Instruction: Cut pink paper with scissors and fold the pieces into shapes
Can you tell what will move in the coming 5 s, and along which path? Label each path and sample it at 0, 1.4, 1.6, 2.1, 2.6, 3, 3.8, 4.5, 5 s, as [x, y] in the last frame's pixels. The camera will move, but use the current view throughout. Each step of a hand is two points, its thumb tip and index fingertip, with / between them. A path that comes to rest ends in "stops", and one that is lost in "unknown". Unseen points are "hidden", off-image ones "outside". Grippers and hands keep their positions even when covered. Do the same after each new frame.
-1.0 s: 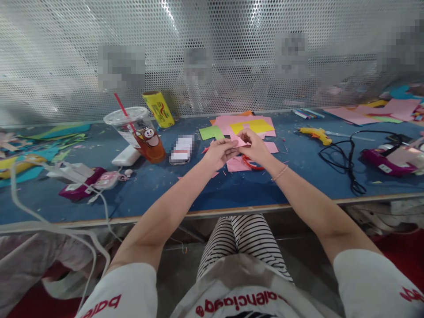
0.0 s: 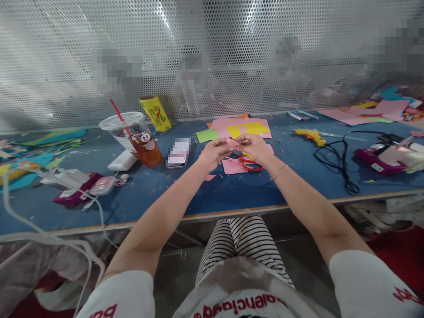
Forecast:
left hand: [233, 146]/[229, 145] [227, 139]/[223, 138] [226, 139]/[219, 134] [230, 141]/[227, 141] [234, 142]/[227, 144] [234, 144]/[227, 144] [232, 146]/[225, 147] [233, 146]/[234, 148] [235, 144]/[235, 144]
right hand: [233, 149]/[234, 144] [233, 143]/[234, 143] [233, 143]/[234, 142] [235, 142]/[236, 137] [235, 141]/[234, 135] [233, 144]/[232, 136] [242, 135]/[236, 132] [236, 144]/[236, 144] [237, 143]/[236, 142]

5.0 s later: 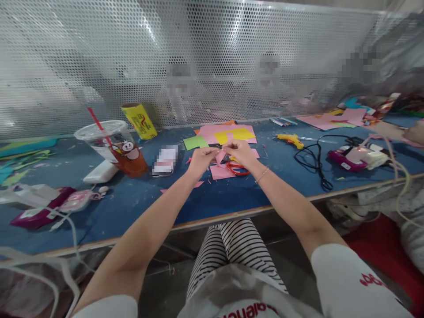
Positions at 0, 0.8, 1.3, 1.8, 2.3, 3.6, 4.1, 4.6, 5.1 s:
small folded pink paper: [221, 155] [223, 158] [221, 155] [219, 154] [218, 154] [212, 148] [204, 143] stops
red-handled scissors: [233, 167] [233, 167] [233, 167] [233, 167] [233, 167] [230, 163] [228, 160] [225, 156] [223, 155]
left hand: [221, 151]/[222, 151] [225, 156]/[222, 160] [221, 152]/[220, 154] [221, 154]/[219, 154] [219, 151]/[219, 153] [215, 150]/[213, 151] [207, 145]/[206, 146] [204, 144]/[204, 145] [205, 143]/[203, 146]
right hand: [223, 149]/[222, 149] [223, 152]/[223, 154] [223, 149]/[222, 148] [222, 149]/[220, 147] [224, 149]/[221, 148] [229, 162]/[230, 158] unknown

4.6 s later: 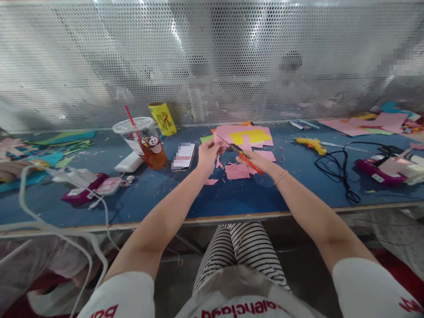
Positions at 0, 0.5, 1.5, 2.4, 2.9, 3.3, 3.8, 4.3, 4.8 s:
small folded pink paper: [221, 141] [221, 142] [222, 141] [222, 141] [228, 147] [235, 154] stops
red-handled scissors: [242, 155] [240, 155] [240, 155] [240, 153] [249, 164] stops
left hand: [222, 143]/[222, 143] [223, 142]/[221, 144] [223, 142]/[221, 143] [225, 142]/[223, 144] [232, 151]/[231, 152] [239, 156]/[238, 156] [235, 156]/[236, 153] [235, 153]/[236, 152] [234, 151]/[235, 151]
right hand: [236, 160]/[239, 160] [232, 160]/[239, 163] [231, 155]/[239, 164] [234, 151]/[240, 162] [247, 154]/[249, 153] [239, 153]/[236, 150] [242, 150]/[238, 151] [243, 150]/[237, 151] [242, 154]/[237, 155]

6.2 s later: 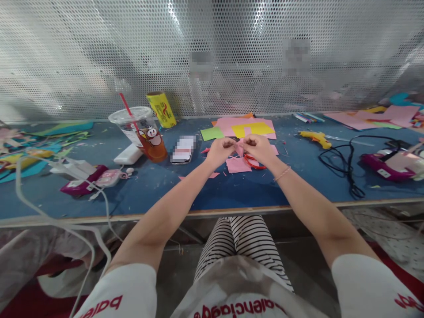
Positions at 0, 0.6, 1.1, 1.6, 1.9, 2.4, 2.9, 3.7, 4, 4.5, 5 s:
small folded pink paper: [240, 147] [243, 145] [237, 139] [238, 143] stops
left hand: [238, 147]/[238, 149] [240, 145]/[239, 146] [235, 141]/[233, 142] [240, 145]/[235, 145] [245, 147]/[239, 148] [244, 150]/[240, 150] [243, 149]/[240, 148] [247, 152]/[243, 151] [247, 151]/[243, 150] [245, 151]/[238, 151] [245, 146]/[240, 149]
right hand: [241, 144]/[244, 147] [243, 140]/[245, 146] [242, 145]/[239, 137] [244, 141]/[242, 142] [243, 139]/[245, 142] [242, 139]/[243, 141] [239, 146]/[242, 146] [241, 140]/[246, 149] [239, 141]/[247, 148] [240, 145]/[242, 146] [240, 143]/[241, 144]

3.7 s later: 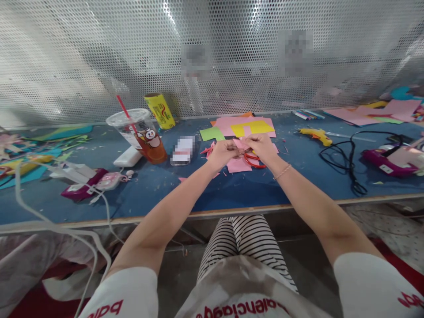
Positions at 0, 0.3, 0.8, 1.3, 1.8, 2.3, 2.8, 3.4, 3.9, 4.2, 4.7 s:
left hand: [246, 151]/[242, 150] [247, 151]/[242, 149] [245, 150]/[238, 150] [244, 145]/[240, 148] [245, 148]/[241, 150] [234, 136]/[236, 144] [238, 143]/[239, 145] [238, 146]/[242, 149] [239, 147]/[242, 146] [237, 146]/[239, 144] [235, 144]/[239, 142]
right hand: [240, 139]/[246, 148] [239, 140]/[246, 147] [240, 145]/[241, 146] [240, 142]/[240, 143] [241, 140]/[240, 140] [247, 141]/[241, 142] [244, 143]/[235, 135] [241, 143]/[238, 143] [242, 145]/[240, 147] [244, 146]/[239, 146] [243, 148]/[237, 149]

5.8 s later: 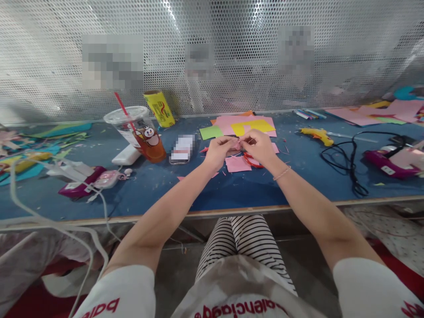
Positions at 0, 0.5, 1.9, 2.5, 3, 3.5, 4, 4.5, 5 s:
small folded pink paper: [240, 142] [240, 143] [239, 144] [239, 143] [238, 144] [238, 146] [239, 147] [237, 146] [224, 139]
left hand: [239, 141]/[239, 141] [240, 142]/[239, 142] [238, 142]/[238, 143] [237, 143]/[236, 142] [237, 139]/[237, 142] [239, 143]/[238, 146] [241, 146]/[239, 149] [241, 145]/[236, 150] [227, 137]/[222, 140]
right hand: [243, 142]/[241, 143] [241, 141]/[239, 142] [242, 139]/[241, 142] [242, 138]/[241, 141] [241, 139]/[240, 142] [239, 143]/[239, 144] [240, 144]/[241, 146] [238, 144]/[244, 152] [243, 141]/[243, 150]

